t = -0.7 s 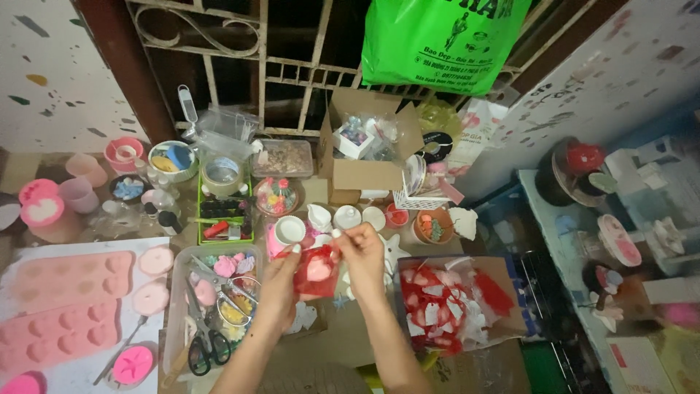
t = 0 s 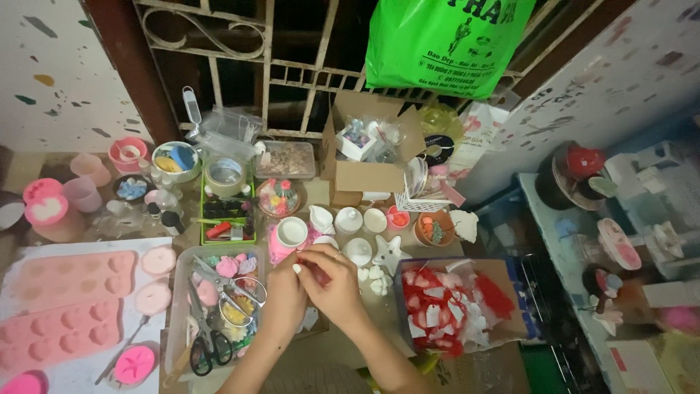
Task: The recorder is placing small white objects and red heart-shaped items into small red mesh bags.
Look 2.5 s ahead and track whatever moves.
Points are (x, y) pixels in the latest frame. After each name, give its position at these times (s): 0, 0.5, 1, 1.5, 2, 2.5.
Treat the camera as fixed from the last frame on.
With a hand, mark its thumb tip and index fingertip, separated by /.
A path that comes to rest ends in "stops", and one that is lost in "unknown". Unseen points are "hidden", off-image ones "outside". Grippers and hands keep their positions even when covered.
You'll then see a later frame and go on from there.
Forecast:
left hand: (306, 266)/(309, 258) (304, 256)/(307, 253) (305, 257)/(309, 262) (298, 252)/(305, 259) stops
right hand: (302, 266)/(300, 253) (316, 257)/(312, 250) (325, 252)/(321, 242) (328, 261)/(317, 245) (321, 260)/(316, 245) (329, 268)/(321, 265)

